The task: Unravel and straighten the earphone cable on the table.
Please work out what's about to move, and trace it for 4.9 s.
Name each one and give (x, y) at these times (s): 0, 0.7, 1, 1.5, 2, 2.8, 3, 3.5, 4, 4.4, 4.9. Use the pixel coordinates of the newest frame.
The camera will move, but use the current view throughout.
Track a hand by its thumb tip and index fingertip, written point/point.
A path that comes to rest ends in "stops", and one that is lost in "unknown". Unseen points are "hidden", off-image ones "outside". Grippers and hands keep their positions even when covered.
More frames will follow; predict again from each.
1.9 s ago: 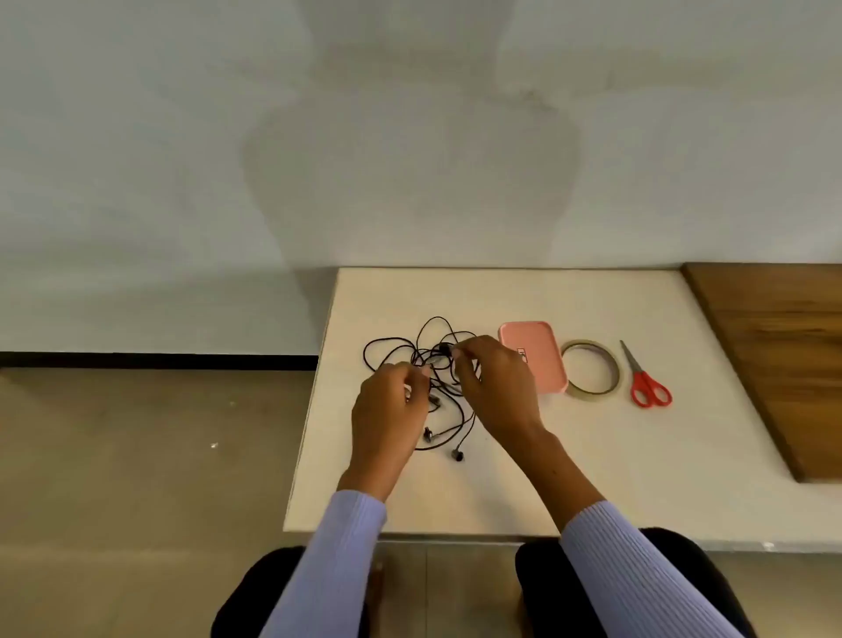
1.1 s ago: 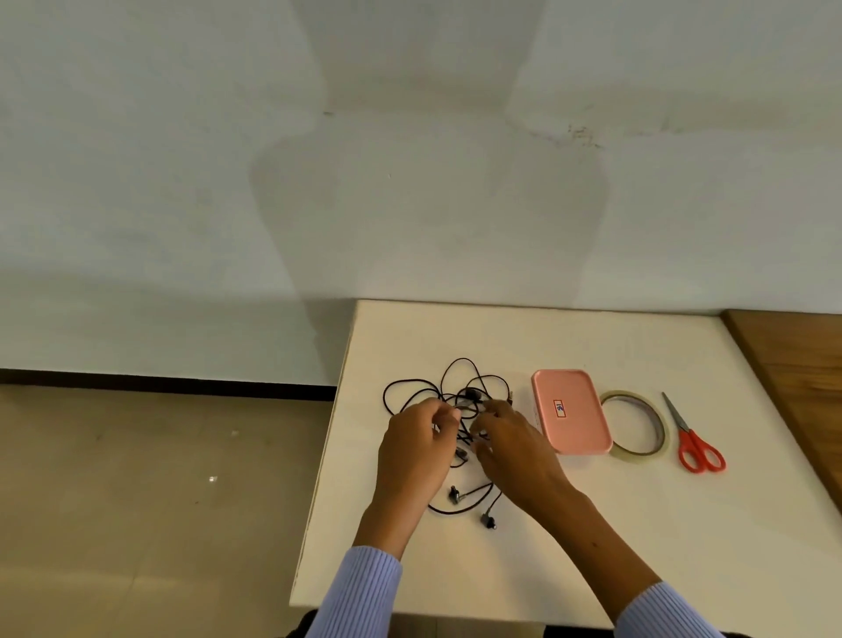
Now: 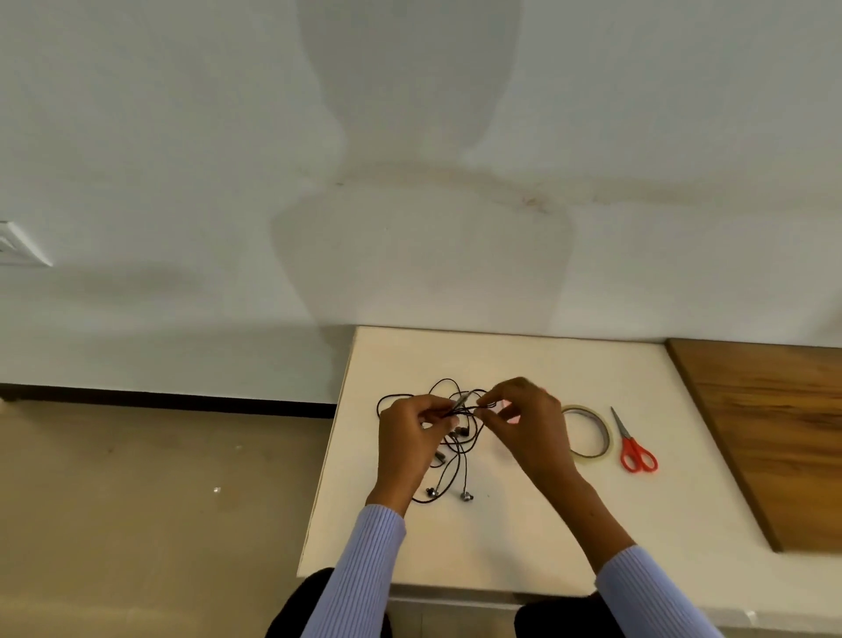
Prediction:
black earphones with angled plug: (460, 428) (481, 359) (490, 339) (504, 324) (492, 332) (544, 323) (545, 346) (493, 327) (487, 270) (537, 272) (515, 322)
black earphones with straight plug: (438, 396) (438, 396) (438, 396) (438, 396) (438, 396) (436, 425) (437, 427) (461, 431) (464, 428) (451, 413) (472, 415)
left hand: (459, 417)/(456, 401) (480, 369)/(479, 349) (462, 369)/(459, 364) (463, 352)/(460, 344) (486, 329)/(477, 307) (416, 370)/(413, 369) (428, 343)/(422, 333) (502, 307)/(497, 283) (474, 357)/(474, 341) (408, 348)/(405, 350) (431, 302)/(430, 300)
right hand: (475, 413)/(478, 405) (496, 349)/(487, 343) (506, 329)/(493, 326) (519, 339)/(519, 322) (473, 339)/(472, 348) (564, 297)/(554, 306) (557, 336)/(554, 343) (467, 332)/(470, 336) (474, 268)/(470, 278) (543, 264)/(536, 269) (514, 331)/(516, 335)

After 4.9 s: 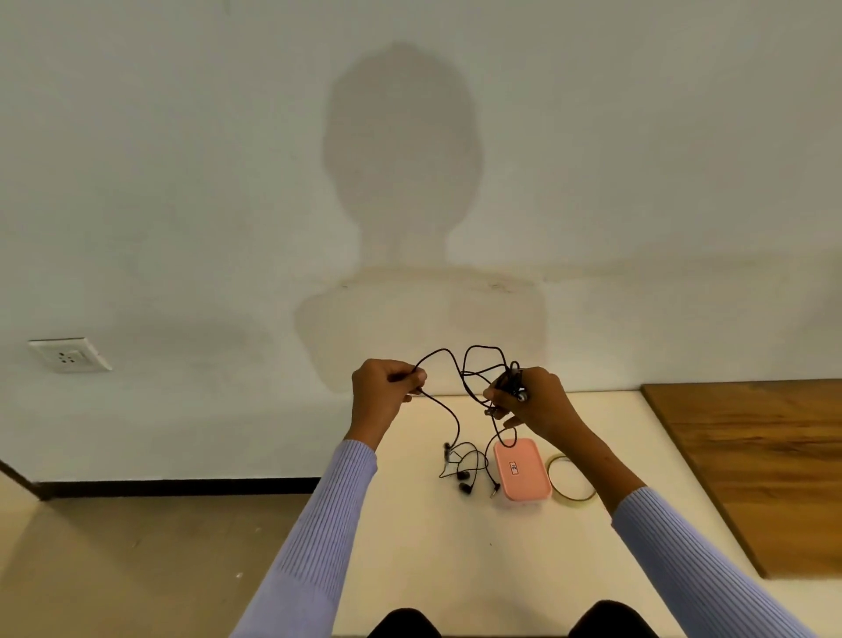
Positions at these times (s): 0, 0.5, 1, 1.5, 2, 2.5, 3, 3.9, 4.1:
black earphones with angled plug: (487, 384) (469, 395) (474, 391) (502, 392) (505, 395) (488, 403) (501, 403) (454, 402) (446, 414)
black earphones with straight plug: (463, 466) (461, 468) (469, 467) (451, 460) (459, 489) stops
left hand: (421, 374)/(420, 373) (445, 371)/(445, 363) (466, 437)/(453, 414) (410, 422)/(414, 421) (438, 436)/(437, 426) (458, 414)/(458, 408) (425, 426)/(427, 421) (432, 395)/(434, 392) (409, 383)/(412, 382)
right hand: (487, 392)/(490, 394) (455, 408)/(474, 411) (453, 383)/(470, 399) (497, 383)/(505, 391) (504, 377)/(498, 397) (496, 382)/(496, 390) (513, 362)/(505, 384) (492, 406)/(490, 391) (523, 393)/(517, 391)

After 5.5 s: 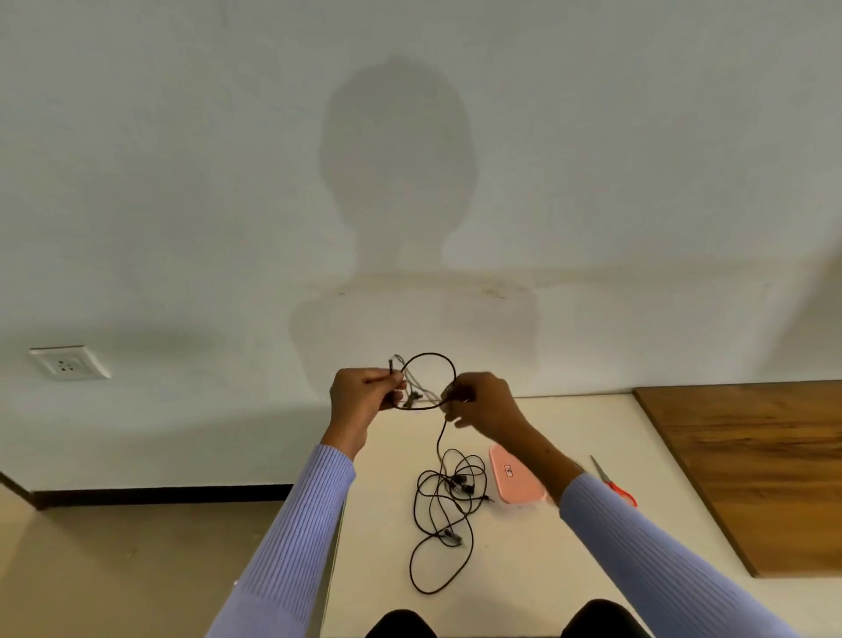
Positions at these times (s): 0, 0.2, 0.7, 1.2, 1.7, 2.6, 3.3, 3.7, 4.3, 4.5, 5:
black earphones with angled plug: (426, 399) (434, 398) (445, 394) (469, 364) (452, 399) (466, 376) (472, 397) (475, 407) (502, 531) (494, 520) (497, 509)
left hand: (401, 377)/(403, 375) (417, 394)/(423, 393) (396, 386)/(411, 384) (424, 443)/(427, 444) (457, 368)/(455, 358) (441, 415)/(440, 410) (451, 385)/(448, 379) (452, 400)/(455, 394) (468, 551)/(473, 544) (487, 574)/(485, 548) (486, 533)/(464, 521)
right hand: (444, 407)/(446, 401) (435, 389)/(441, 367) (434, 395)/(437, 390) (472, 350)/(477, 341) (430, 400)/(441, 393) (458, 356)/(451, 360) (453, 415)/(470, 400) (463, 413)/(467, 415) (485, 533)/(490, 534) (473, 523)/(478, 528) (487, 509)/(480, 515)

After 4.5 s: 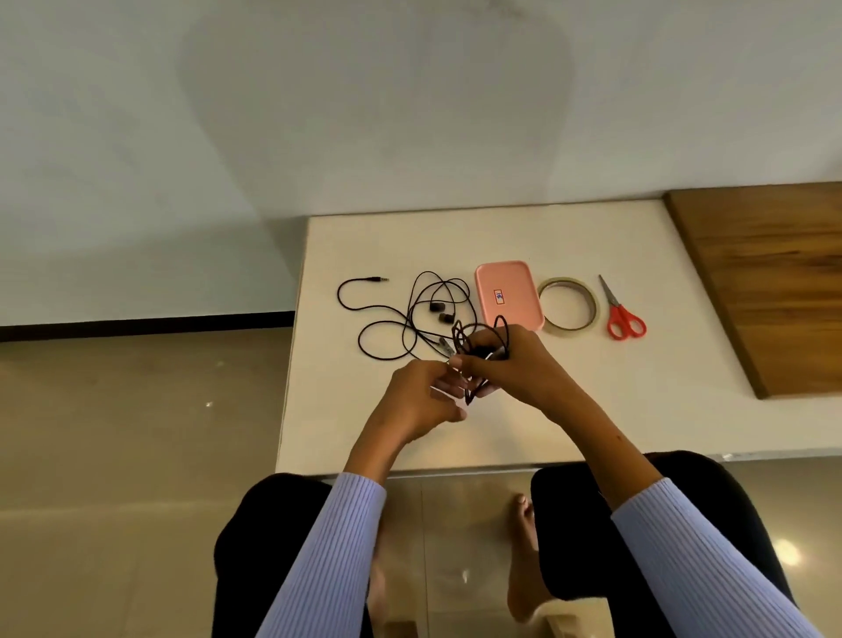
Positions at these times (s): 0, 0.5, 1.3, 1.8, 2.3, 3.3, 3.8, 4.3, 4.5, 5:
black earphones with angled plug: (479, 355) (486, 344) (490, 367) (493, 376) (510, 391) (511, 388) (484, 398) (522, 374) (517, 377) (499, 385)
left hand: (466, 412)/(466, 384) (469, 372)/(441, 359) (405, 347)/(410, 350) (405, 356)/(412, 353) (392, 362)/(395, 358) (398, 352)/(394, 348) (451, 373)/(455, 347) (402, 350)/(405, 339) (420, 372)/(416, 327) (416, 342)/(420, 332)
right hand: (453, 360)/(459, 365) (472, 345)/(462, 352) (487, 365)/(487, 362) (510, 404)/(504, 340) (549, 404)/(540, 382) (493, 350)/(490, 342) (448, 365)/(446, 359) (503, 346)/(502, 342) (496, 348)/(495, 344) (476, 346)/(473, 341)

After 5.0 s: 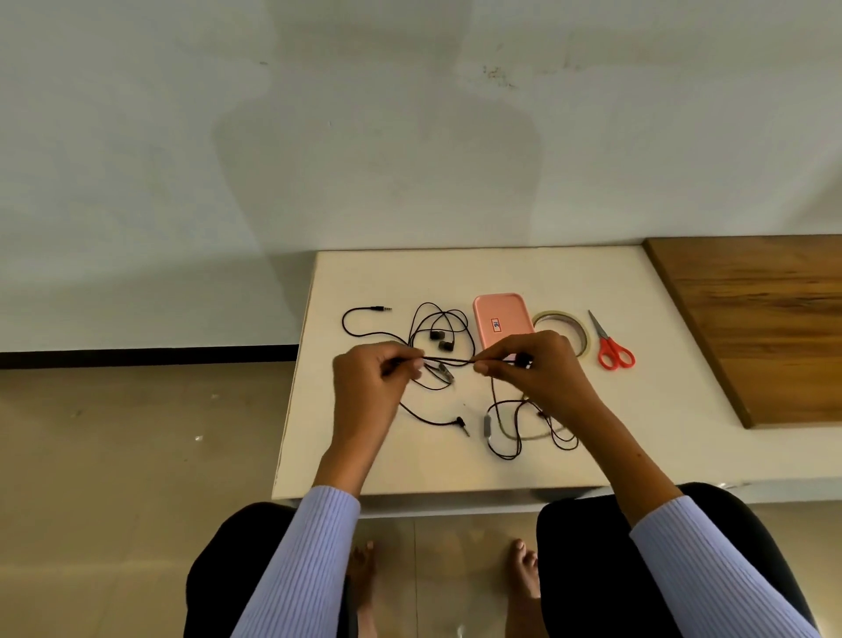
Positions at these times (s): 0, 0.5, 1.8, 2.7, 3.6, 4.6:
black earphones with angled plug: (497, 401) (498, 403) (498, 391) (501, 398) (506, 390) (469, 370)
left hand: (418, 360)/(423, 351) (425, 379)/(427, 331) (425, 354)/(427, 341) (467, 377)/(445, 346) (394, 369)/(401, 328) (462, 376)/(471, 353)
right hand: (475, 365)/(472, 360) (483, 357)/(481, 353) (493, 360)/(491, 356) (494, 358)/(495, 355) (501, 358)/(500, 354) (474, 367)/(474, 367)

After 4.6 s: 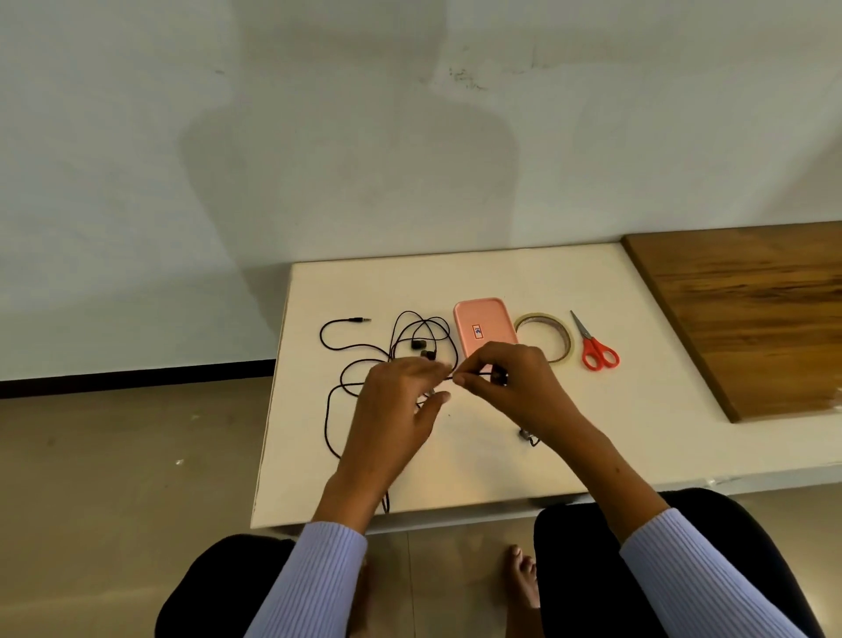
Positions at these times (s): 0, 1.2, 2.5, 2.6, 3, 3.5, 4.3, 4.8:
black earphones with angled plug: (450, 381) (441, 376) (461, 360) (461, 363) (464, 368) (441, 365) (453, 348) (448, 357)
left hand: (442, 389)/(451, 363) (431, 359)/(436, 350) (430, 335)/(434, 324) (426, 334)/(430, 323) (406, 325)/(409, 315) (421, 337)/(428, 331) (382, 344)/(392, 328) (425, 351)/(434, 341)
right hand: (455, 378)/(455, 378) (455, 376)/(461, 368) (478, 358)/(468, 346) (476, 358)/(465, 349) (481, 349)/(467, 344) (439, 354)/(436, 333) (492, 344)/(499, 365) (465, 354)/(464, 365)

